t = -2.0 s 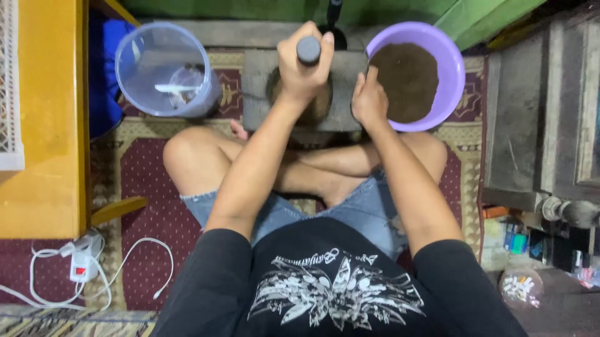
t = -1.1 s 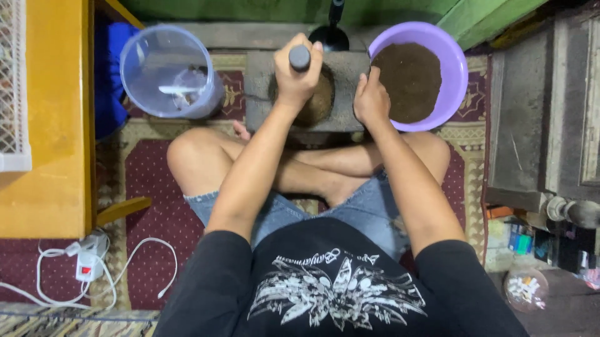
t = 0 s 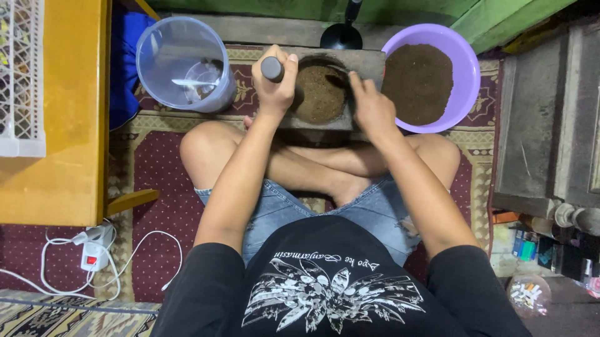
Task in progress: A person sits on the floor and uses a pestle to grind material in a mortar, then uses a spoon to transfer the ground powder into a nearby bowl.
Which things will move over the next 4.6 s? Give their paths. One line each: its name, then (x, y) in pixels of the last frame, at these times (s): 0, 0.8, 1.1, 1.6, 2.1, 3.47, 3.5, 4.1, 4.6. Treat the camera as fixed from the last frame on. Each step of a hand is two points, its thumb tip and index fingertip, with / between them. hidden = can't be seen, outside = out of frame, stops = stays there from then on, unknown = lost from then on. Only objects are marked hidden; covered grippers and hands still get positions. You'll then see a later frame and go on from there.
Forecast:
dark cylindrical pestle: (273, 69) (275, 56) (281, 54) (282, 55) (279, 55) (277, 54) (276, 54) (274, 52) (273, 47)
metal spoon: (345, 83) (342, 91) (344, 95) (347, 91) (344, 91) (346, 96) (346, 95) (342, 100) (337, 108)
left hand: (292, 59)/(285, 73) (295, 49)/(288, 62) (299, 46)/(294, 60) (300, 46)/(294, 59) (296, 46)/(292, 60) (295, 45)/(288, 60) (295, 45)/(288, 59) (293, 45)/(286, 59) (292, 41)/(287, 56)
right hand: (363, 102)/(355, 71) (355, 101)/(352, 76) (356, 109)/(355, 84) (360, 101)/(357, 85) (357, 101)/(353, 87) (375, 89)/(356, 89) (375, 88)/(355, 88) (378, 100)/(352, 95) (360, 113)/(345, 106)

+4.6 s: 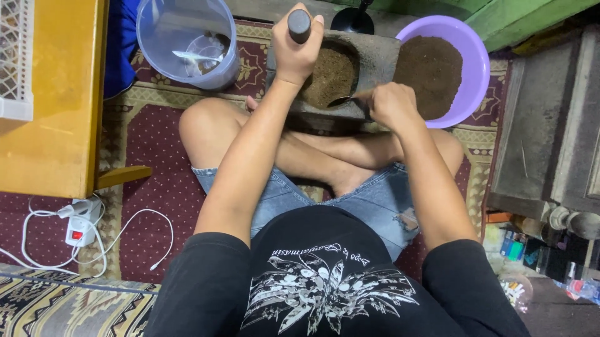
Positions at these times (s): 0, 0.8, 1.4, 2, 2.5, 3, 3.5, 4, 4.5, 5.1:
dark cylindrical pestle: (299, 25) (300, 22) (301, 19) (299, 19) (306, 31) (311, 48) (326, 55) (323, 55) (331, 56) (347, 56)
metal spoon: (352, 97) (357, 97) (345, 95) (366, 68) (381, 73) (365, 63) (382, 64) (378, 68) stops
left hand: (320, 20)/(312, 36) (321, 15)/(313, 32) (321, 13)/(315, 30) (319, 13)/(315, 26) (332, 18)/(321, 40) (334, 39)/(325, 55) (348, 44)/(337, 59) (345, 44)/(335, 62) (354, 48)/(343, 63) (369, 47)/(355, 63)
right hand: (375, 104)/(359, 96) (378, 101)/(365, 95) (360, 93)/(350, 90) (379, 79)/(373, 71) (390, 84)/(388, 77) (381, 83)/(372, 60) (386, 83)/(389, 66) (383, 86)/(382, 73) stops

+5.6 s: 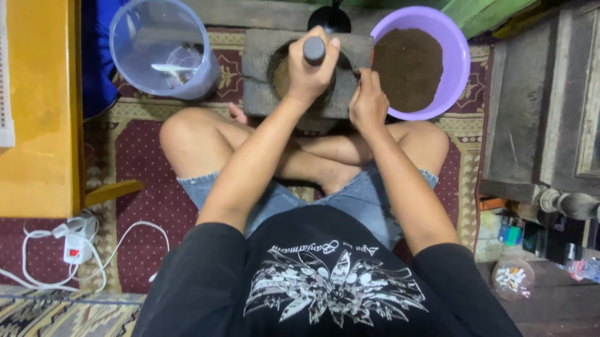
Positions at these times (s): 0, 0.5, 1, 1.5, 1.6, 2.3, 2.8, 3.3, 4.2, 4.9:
dark cylindrical pestle: (314, 51) (310, 34) (321, 37) (326, 48) (320, 46) (289, 43) (290, 35) (314, 41) (277, 53) (269, 42)
metal spoon: (353, 71) (362, 62) (383, 46) (377, 45) (375, 43) (375, 42) (371, 43) (372, 42) (374, 40) (378, 40)
left hand: (337, 43)/(325, 58) (333, 26)/(323, 42) (342, 31)/(331, 45) (346, 43)/(333, 56) (339, 40)/(328, 55) (313, 32)/(303, 52) (311, 24)/(302, 43) (334, 30)/(326, 46) (301, 43)/(291, 54) outside
right hand: (361, 86)/(359, 70) (366, 81)/(365, 72) (361, 60)/(374, 62) (358, 63)/(371, 55) (357, 63)/(371, 55) (358, 62)/(371, 54) (357, 65)/(368, 59) (357, 64)/(368, 59) (360, 62)/(371, 58) (362, 65)/(375, 58)

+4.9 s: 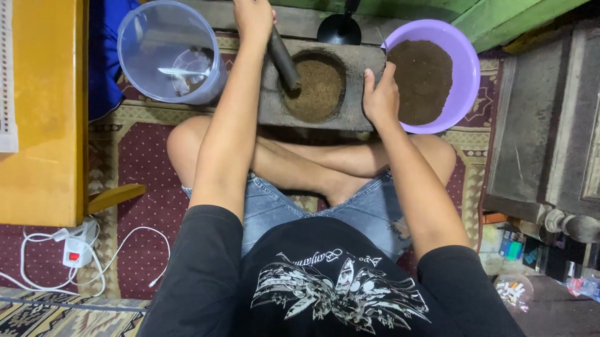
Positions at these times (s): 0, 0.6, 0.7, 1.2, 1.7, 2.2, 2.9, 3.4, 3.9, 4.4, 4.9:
metal spoon: (385, 50) (386, 50) (384, 47) (332, 78) (310, 76) (312, 81) (315, 84) (318, 82) (313, 78) (315, 84) (315, 83)
left hand: outside (272, 19)/(266, 6) (271, 18)/(268, 3) (273, 17)/(270, 3) (274, 13)/(271, 9) stops
right hand: (369, 73)/(382, 67) (370, 74)/(382, 67) (373, 72)/(389, 57) (342, 85)/(335, 65) (326, 78)/(315, 63) (328, 80)/(315, 67) (329, 84)/(321, 72) (332, 83)/(322, 71) (325, 84)/(319, 72) stops

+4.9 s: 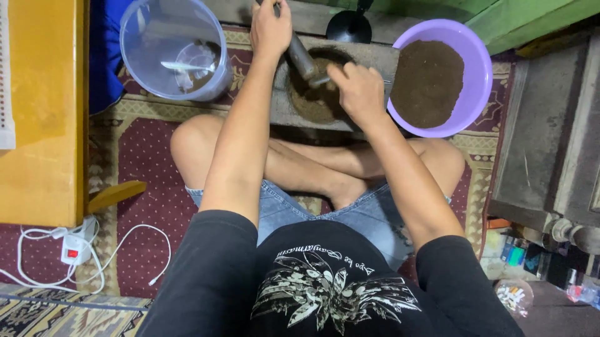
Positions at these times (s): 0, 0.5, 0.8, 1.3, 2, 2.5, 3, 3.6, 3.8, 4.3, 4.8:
metal spoon: (327, 80) (333, 76) (331, 80) (339, 78) (335, 77) (335, 85) (331, 88) (331, 83) (336, 85) (358, 87) (364, 93)
left hand: (283, 4)/(281, 3) (284, 7)/(285, 5) (284, 9)/(287, 6) (283, 7)/(284, 5) (284, 3)/outside (284, 5)/outside (283, 9)/(282, 4) (280, 9)/(272, 1) (277, 9)/(275, 2) (273, 7)/outside outside
right hand: (338, 78)/(332, 66) (346, 80)/(334, 66) (342, 78)/(333, 68) (341, 81)/(336, 62) (335, 79)/(328, 64) (338, 84)/(330, 70) (332, 90)/(326, 77) (331, 84)/(325, 69) (336, 87)/(331, 73) (355, 89)/(355, 70) (360, 98)/(365, 77)

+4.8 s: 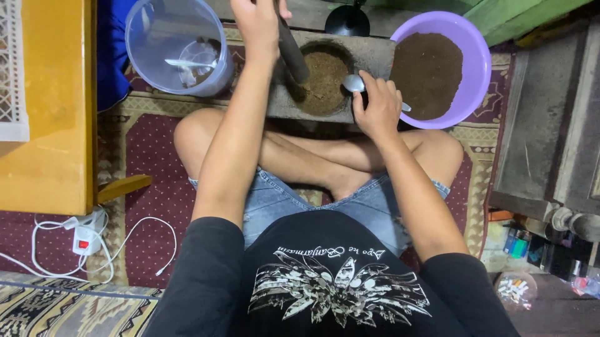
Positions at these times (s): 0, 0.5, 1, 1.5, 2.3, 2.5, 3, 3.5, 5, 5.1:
dark cylindrical pestle: (284, 39) (271, 57) (275, 54) (289, 61) (281, 70) (283, 61) (284, 64) (287, 68) (302, 69) (300, 65)
metal spoon: (362, 88) (360, 87) (360, 86) (360, 86) (359, 85) (357, 83) (356, 84) (358, 83) (374, 76) (373, 77)
left hand: outside (274, 23)/(273, 36) (300, 36)/(294, 52) (311, 46)/(302, 65) (304, 58)/(295, 73) (305, 51)/(296, 67) (306, 52)/(298, 68) (311, 53)/(303, 72) (324, 59)/(317, 73) (326, 53)/(315, 72)
right hand: (358, 94)/(363, 72) (353, 93)/(358, 71) (354, 91)/(358, 71) (354, 92)/(359, 70) (352, 91)/(357, 70) (351, 89)/(356, 70) (350, 89)/(356, 70) (351, 90)/(358, 71) (373, 77)/(390, 55) (371, 77)/(389, 55)

